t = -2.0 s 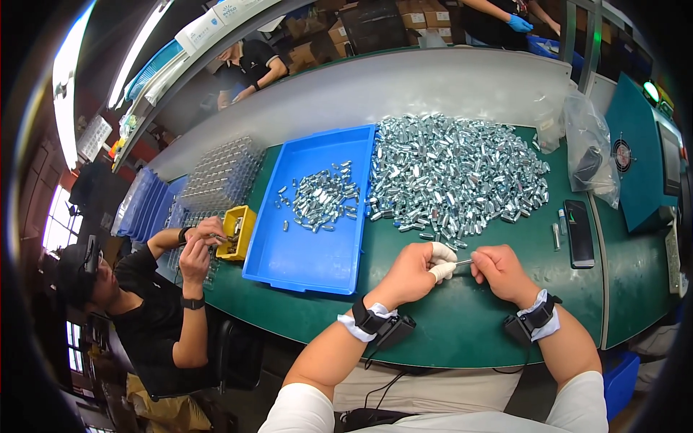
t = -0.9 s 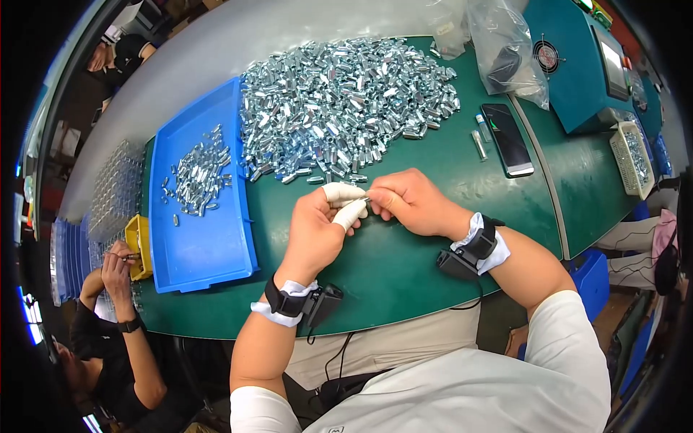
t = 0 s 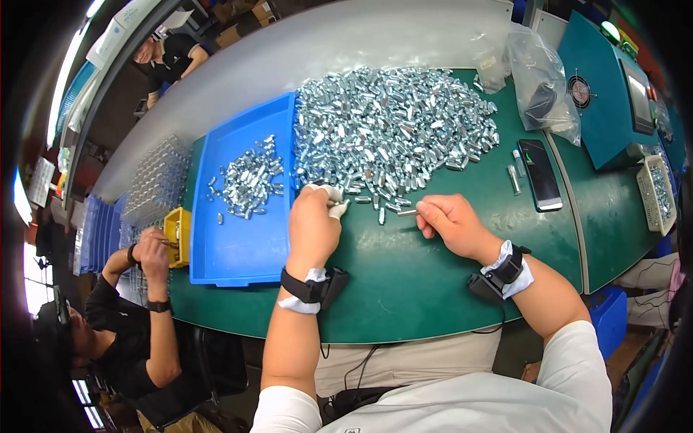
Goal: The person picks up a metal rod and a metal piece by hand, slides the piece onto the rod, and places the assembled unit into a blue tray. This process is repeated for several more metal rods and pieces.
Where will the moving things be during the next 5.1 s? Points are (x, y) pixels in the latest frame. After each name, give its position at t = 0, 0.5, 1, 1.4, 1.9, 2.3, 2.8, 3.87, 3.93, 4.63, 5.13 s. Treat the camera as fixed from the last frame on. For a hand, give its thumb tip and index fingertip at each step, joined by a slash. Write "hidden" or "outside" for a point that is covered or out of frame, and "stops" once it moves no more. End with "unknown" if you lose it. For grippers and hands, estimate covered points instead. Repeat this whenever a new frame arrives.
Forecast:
small silver metal sleeve: (334, 202) (387, 225) (398, 226) (404, 222) (393, 218) (390, 219) (398, 225) hidden hidden hidden hidden
small silver metal sleeve: hidden hidden hidden hidden hidden hidden hidden (345, 204) (346, 205) (386, 216) (389, 219)
left hand: (339, 206)/(337, 194) (395, 227)/(402, 214) (400, 226)/(397, 219) (403, 222)/(400, 218) (396, 222)/(392, 215) (393, 223)/(391, 213) (395, 225)/(399, 220) (340, 205)/(336, 196) (344, 211)/(340, 200) (386, 221)/(387, 212) (389, 223)/(389, 216)

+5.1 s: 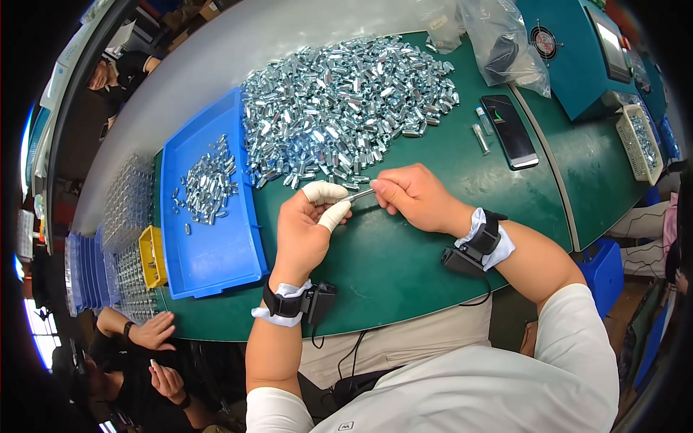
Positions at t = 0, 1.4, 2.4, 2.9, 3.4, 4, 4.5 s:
small silver metal sleeve: hidden (292, 190) (349, 204) (360, 205) hidden hidden hidden
left hand: (347, 204)/(346, 196) (299, 191)/(292, 183) (348, 210)/(349, 201) (355, 208)/(355, 201) (289, 188)/(281, 174) (300, 197)/(293, 192) (330, 204)/(327, 189)

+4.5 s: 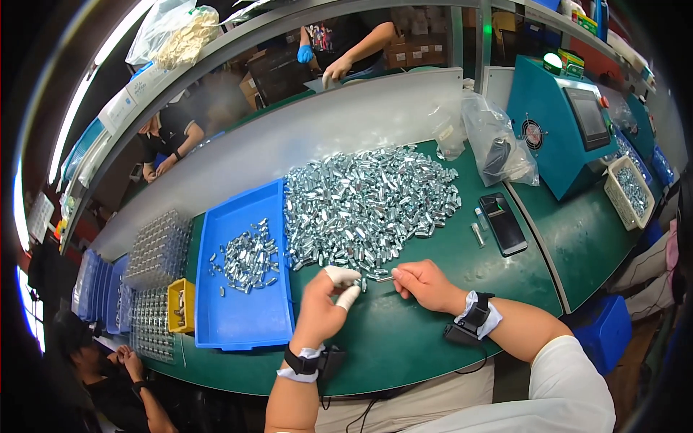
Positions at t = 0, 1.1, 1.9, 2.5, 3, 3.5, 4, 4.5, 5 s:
thin metal rod: (387, 278) (384, 286) (391, 267) (388, 271) (373, 284) (384, 290) (388, 273) (386, 281) (385, 283)
small silver metal sleeve: (356, 283) (370, 291) hidden hidden hidden hidden hidden hidden hidden
small silver metal sleeve: hidden hidden hidden (333, 274) (359, 292) (370, 295) hidden hidden hidden
left hand: (356, 289)/(355, 277) (376, 295)/(376, 284) (286, 262)/(278, 251) (335, 282)/(332, 273) (357, 297)/(358, 289) (374, 296)/(375, 288) (340, 277)/(333, 269) (340, 276)/(336, 260) (336, 283)/(335, 268)
right hand: (395, 271)/(401, 291) (392, 282)/(401, 296) (402, 259)/(408, 279) (397, 266)/(405, 284) (384, 279)/(391, 291) (392, 285)/(402, 297) (394, 270)/(404, 288) (392, 274)/(403, 292) (392, 275)/(404, 294)

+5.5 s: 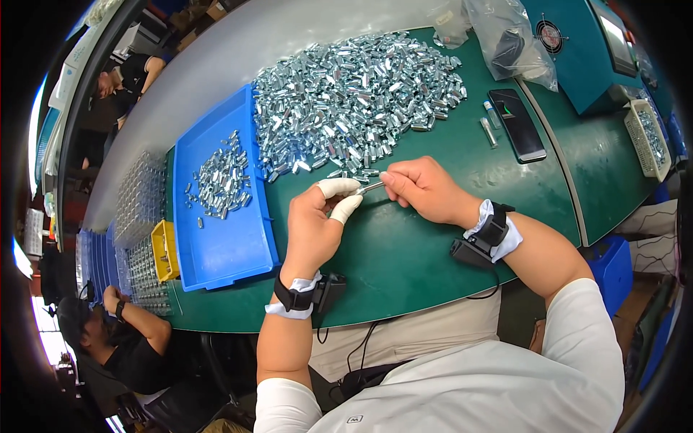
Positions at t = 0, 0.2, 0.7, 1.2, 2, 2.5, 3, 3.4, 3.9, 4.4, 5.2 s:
thin metal rod: (375, 186) (374, 188) (378, 198) (379, 173) (375, 179) (378, 180) (383, 167) (377, 174) (389, 182) (390, 181) (388, 189)
small silver metal sleeve: (361, 192) (358, 192) (372, 200) hidden hidden hidden hidden hidden hidden hidden hidden
small silver metal sleeve: hidden hidden hidden hidden (348, 182) (365, 186) hidden hidden hidden hidden hidden
small silver metal sleeve: hidden hidden hidden hidden hidden hidden hidden (354, 189) (370, 191) (372, 189) (380, 193)
left hand: (358, 200)/(355, 190) (358, 197)/(356, 187) (372, 207)/(374, 199) (278, 174)/(271, 166) (348, 188)/(345, 173) (362, 193)/(359, 184) (292, 176)/(286, 171) (352, 192)/(347, 171) (373, 196)/(369, 185) (376, 194)/(375, 182) (381, 198)/(380, 189)
right hand: (383, 177)/(396, 199) (383, 181)/(396, 199) (381, 190)/(394, 206) (387, 167)/(398, 193) (385, 171)/(396, 195) (386, 171)/(394, 192) (390, 165)/(397, 189) (387, 167)/(395, 190) (397, 171)/(410, 192) (394, 171)/(408, 192) (390, 182)/(405, 198)

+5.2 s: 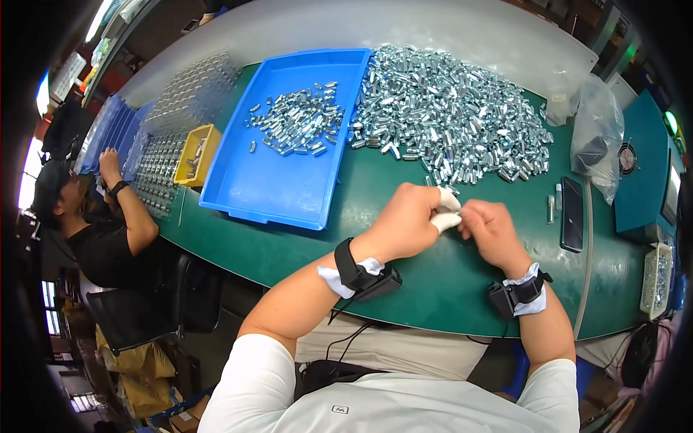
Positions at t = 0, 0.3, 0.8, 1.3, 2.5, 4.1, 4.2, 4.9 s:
thin metal rod: (458, 212) (454, 207) (454, 200) (446, 201) (452, 200) (457, 205) (456, 203) (458, 196)
left hand: (451, 217)/(453, 209) (443, 205)/(445, 197) (380, 141)/(368, 114) (422, 77)/(419, 60) (406, 177)/(408, 152) (447, 217)/(448, 209) (447, 216)/(449, 207) (372, 138)/(365, 125)
right hand: (464, 207)/(466, 227) (464, 204)/(464, 225) (467, 195)/(462, 221) (459, 197)/(454, 223) (464, 197)/(459, 223) (458, 206)/(457, 226) (460, 205)/(457, 225) (471, 193)/(469, 222)

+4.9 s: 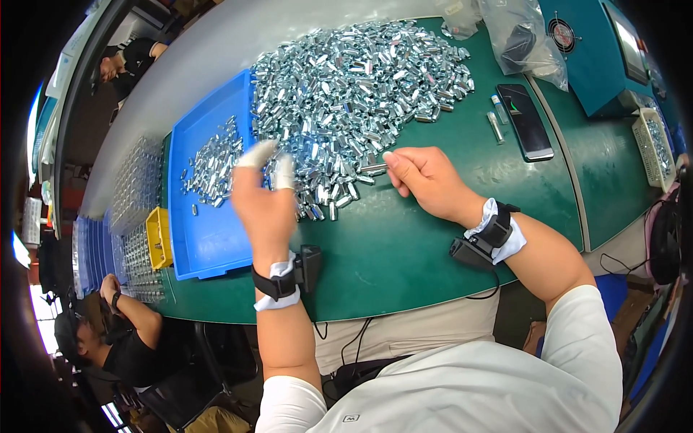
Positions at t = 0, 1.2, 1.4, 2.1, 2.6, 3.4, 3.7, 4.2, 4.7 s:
thin metal rod: (375, 167) (374, 173) (375, 174) (373, 182) (373, 159) (372, 171) (370, 173) (369, 170) (376, 165)
left hand: (264, 160)/(251, 152) (351, 181)/(348, 171) (352, 183)/(350, 174) (362, 185)/(360, 178) (308, 176)/(301, 164) (344, 176)/(344, 167) (346, 177)/(346, 173) (349, 177)/(347, 170) (323, 171)/(318, 163)
right hand: (385, 158)/(402, 187) (382, 165)/(396, 190) (383, 165)/(396, 190) (381, 173)/(391, 194) (387, 157)/(394, 181) (385, 165)/(393, 189) (382, 168)/(391, 190) (382, 168)/(388, 189) (388, 160)/(394, 187)

